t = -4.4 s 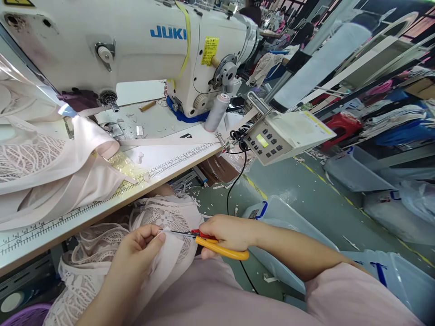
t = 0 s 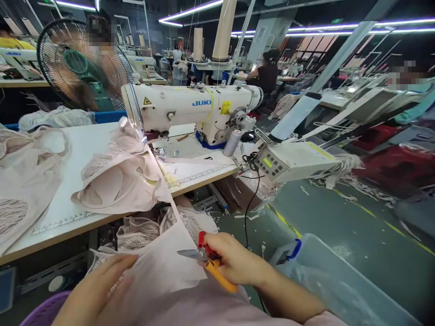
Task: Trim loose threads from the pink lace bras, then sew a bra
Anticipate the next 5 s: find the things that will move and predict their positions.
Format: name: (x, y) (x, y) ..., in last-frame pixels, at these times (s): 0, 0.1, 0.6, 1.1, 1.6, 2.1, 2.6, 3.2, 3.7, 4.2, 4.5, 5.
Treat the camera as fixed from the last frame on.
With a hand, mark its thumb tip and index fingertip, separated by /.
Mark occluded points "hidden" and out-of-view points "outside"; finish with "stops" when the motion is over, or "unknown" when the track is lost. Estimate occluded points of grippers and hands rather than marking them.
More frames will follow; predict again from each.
orange and red scissors: (207, 260) (206, 260) (203, 215) (185, 209) (188, 220) (193, 223) (229, 209) (220, 214) (212, 221) (209, 219) (210, 229) (210, 229)
pink lace bra: hidden (169, 268) (169, 238) (159, 236) (171, 238) (166, 235) (190, 220) (194, 220) (195, 226) (192, 226) stops
right hand: (206, 265)/(212, 258) (204, 264)/(212, 259) (200, 234)/(206, 223) (185, 224)/(196, 209) (179, 233)/(186, 227) (182, 233)/(191, 225) (212, 210)/(216, 215) (208, 212)/(214, 215) (202, 224)/(208, 221) (198, 232)/(212, 220) (208, 250)/(216, 237) (207, 247)/(217, 237)

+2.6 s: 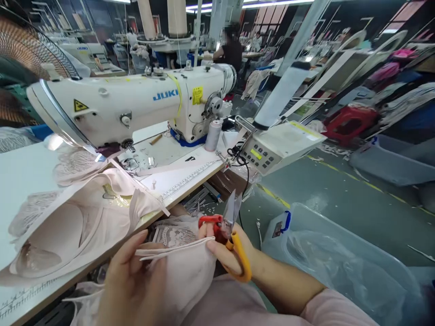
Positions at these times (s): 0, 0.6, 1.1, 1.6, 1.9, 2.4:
orange and red scissors: (228, 235) (217, 235) (210, 247) (205, 246) (209, 255) (209, 253)
pink lace bra: (180, 276) (186, 260) (189, 269) (185, 269) stops
right hand: (207, 245)/(212, 247) (202, 238)/(210, 238) (198, 257)/(205, 249) (196, 273)/(209, 245) (212, 290)/(218, 262) (210, 283)/(219, 260)

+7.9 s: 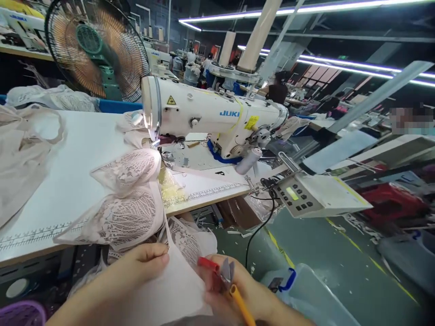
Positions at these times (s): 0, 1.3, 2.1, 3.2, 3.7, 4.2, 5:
orange and red scissors: (228, 283) (195, 227) (206, 272) (205, 265) (229, 262) (224, 268) (219, 266)
pink lace bra: (173, 281) (167, 276) (177, 283) (184, 288) (192, 275) (195, 277) (198, 279)
left hand: (173, 255)/(166, 275) (167, 255)/(153, 271) (167, 276)/(172, 281) (180, 260)/(178, 274) unknown
right hand: (208, 301)/(211, 290) (197, 249)/(208, 227) (198, 279)/(207, 270) (197, 271)/(205, 263) (212, 269)/(218, 257) (214, 278)/(227, 266) (204, 274)/(216, 264)

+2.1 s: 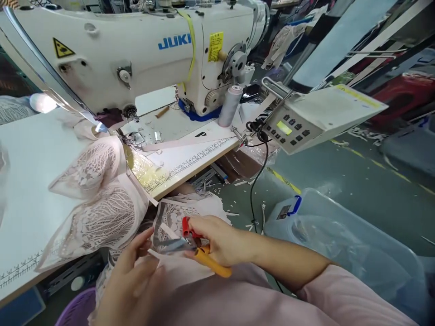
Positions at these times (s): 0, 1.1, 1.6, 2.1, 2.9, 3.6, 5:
orange and red scissors: (196, 248) (194, 242) (216, 233) (212, 239) (209, 237) (216, 243) (216, 237)
pink lace bra: (170, 267) (175, 272) (172, 263) (177, 262) (185, 260) (187, 259) (180, 266)
left hand: (157, 265)/(165, 266) (164, 248)/(166, 260) unknown
right hand: (189, 257)/(196, 246) (186, 250)/(193, 241) (196, 248)/(203, 232) (204, 252)/(215, 237) (193, 252)/(205, 237) (225, 289)/(225, 251) (199, 265)/(222, 239)

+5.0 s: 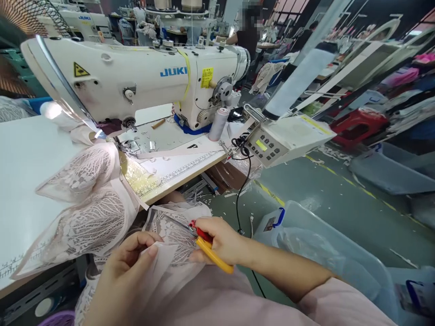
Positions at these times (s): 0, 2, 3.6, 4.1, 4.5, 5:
orange and red scissors: (201, 240) (205, 188) (189, 284) (188, 282) (175, 281) (149, 237)
pink lace bra: (167, 267) (145, 272) hidden hidden hidden hidden
pink lace bra: (92, 204) (92, 204) (135, 303) (127, 315) (123, 305) (119, 302)
left hand: (159, 243)/(154, 250) (76, 237)/(80, 225) (122, 256)/(134, 244) (110, 308)/(126, 317) (114, 280)/(131, 286) (112, 276)/(123, 283)
right hand: (185, 265)/(207, 242) (192, 188)/(202, 189) (176, 299)/(186, 286) (176, 295)/(177, 285) (155, 316)/(167, 286) (152, 268)/(164, 233)

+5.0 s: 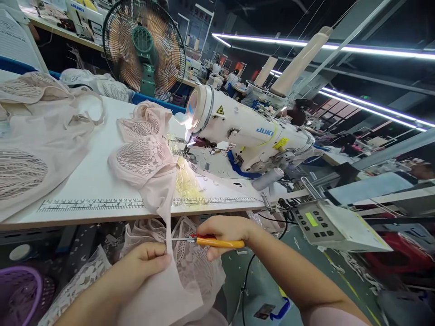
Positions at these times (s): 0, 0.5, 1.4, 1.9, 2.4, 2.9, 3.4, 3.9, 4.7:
orange and red scissors: (202, 241) (203, 230) (234, 254) (280, 267) (259, 261) (252, 264) (240, 275) (237, 274) (266, 278)
pink lace bra: (173, 285) (178, 277) (199, 278) (247, 273) (245, 261) (241, 268) (234, 266) (232, 267) hidden
left hand: (175, 257)/(175, 269) (181, 258)/(176, 276) (185, 243)/(161, 211) (228, 240)/(209, 231) (235, 249)/(244, 232) (236, 249)/(228, 252) (229, 245)/(222, 250) (229, 245)/(221, 250) unknown
right hand: (206, 272)/(211, 245) (201, 260)/(207, 241) (216, 263)/(221, 255) (259, 261)/(264, 256) (249, 256)/(253, 254) (242, 267)/(244, 260) (241, 310)/(247, 288) (235, 293)/(243, 289) (263, 287)/(262, 280)

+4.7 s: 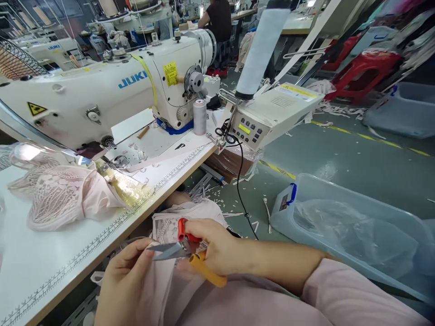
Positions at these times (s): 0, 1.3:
orange and red scissors: (190, 252) (260, 180)
right hand: (174, 275)/(195, 251) (245, 178)/(262, 178)

